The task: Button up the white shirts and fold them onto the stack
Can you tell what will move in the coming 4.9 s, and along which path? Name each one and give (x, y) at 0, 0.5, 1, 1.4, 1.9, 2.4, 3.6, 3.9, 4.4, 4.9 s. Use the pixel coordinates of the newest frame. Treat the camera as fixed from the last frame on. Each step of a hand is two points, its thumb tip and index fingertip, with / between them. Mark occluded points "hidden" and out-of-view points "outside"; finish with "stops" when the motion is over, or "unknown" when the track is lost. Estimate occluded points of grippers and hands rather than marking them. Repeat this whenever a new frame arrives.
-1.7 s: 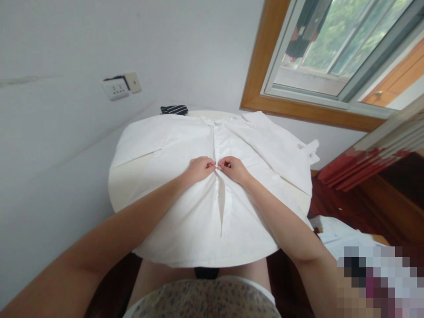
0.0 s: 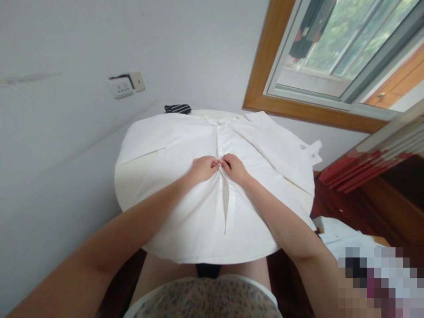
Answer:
left hand: (218, 164)/(218, 167) (218, 165)/(217, 166) (218, 166)/(217, 168) (217, 165)/(217, 167) (219, 162)/(216, 167) (218, 161)/(217, 167) (217, 163)/(215, 166) (212, 160)/(213, 152) (215, 158)/(213, 149) (199, 161)/(198, 152)
right hand: (221, 162)/(221, 167) (222, 162)/(222, 168) (222, 163)/(223, 169) (223, 166)/(222, 169) (222, 166)/(222, 169) (222, 166)/(222, 169) (221, 159)/(222, 168) (231, 160)/(232, 157) unknown

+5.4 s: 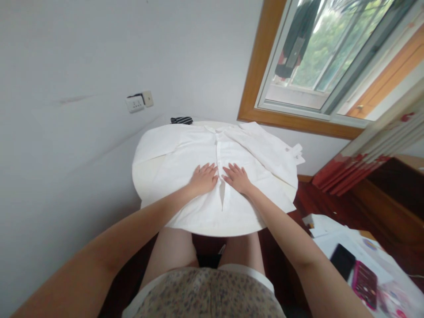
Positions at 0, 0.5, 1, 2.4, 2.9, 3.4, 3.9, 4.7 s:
left hand: (217, 176)/(218, 168) (204, 185)/(205, 174) (219, 220)/(221, 197) (218, 206)/(214, 207) (219, 189)/(220, 187) (221, 189)/(222, 187) (223, 185)/(221, 188) (221, 182)/(218, 188)
right hand: (225, 175)/(224, 167) (232, 181)/(233, 171) (232, 210)/(228, 192) (234, 208)/(233, 209) (222, 191)/(226, 192) (228, 189)/(227, 189) (228, 187)/(227, 186) (229, 182)/(228, 182)

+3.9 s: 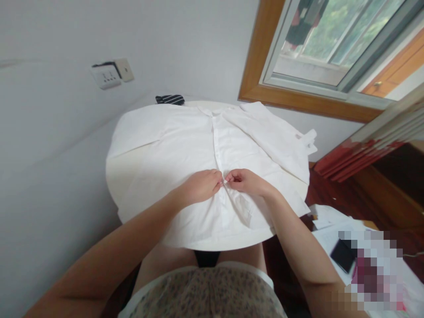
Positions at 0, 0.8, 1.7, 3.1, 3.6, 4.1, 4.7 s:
right hand: (228, 187)/(226, 185) (229, 182)/(228, 180) (227, 184)/(223, 183) (221, 183)/(225, 184) (220, 183)/(225, 187) stops

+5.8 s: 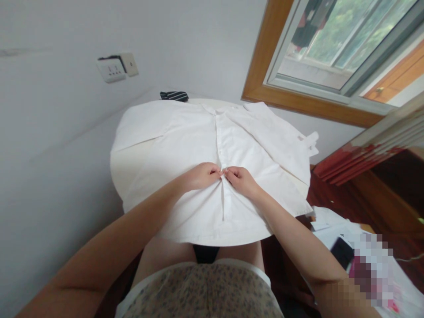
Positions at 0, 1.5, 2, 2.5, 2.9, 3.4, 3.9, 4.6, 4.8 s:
white button-up shirt: (220, 160) (220, 160) (218, 163) (218, 165) (216, 175) (217, 172) (218, 173) (218, 180) (217, 181)
left hand: (222, 174)/(216, 181) (197, 180)/(199, 166) (205, 166)/(211, 158) (219, 161)/(224, 152) (224, 174)/(224, 161) (222, 154)/(222, 145) (216, 156)/(215, 146) (202, 155)/(203, 144) (194, 155)/(195, 145)
right hand: (224, 171)/(231, 181) (243, 183)/(246, 169) (216, 191)/(215, 173) (213, 203)/(214, 181) (210, 225)/(211, 194) (221, 189)/(217, 175) (236, 176)/(242, 163) unknown

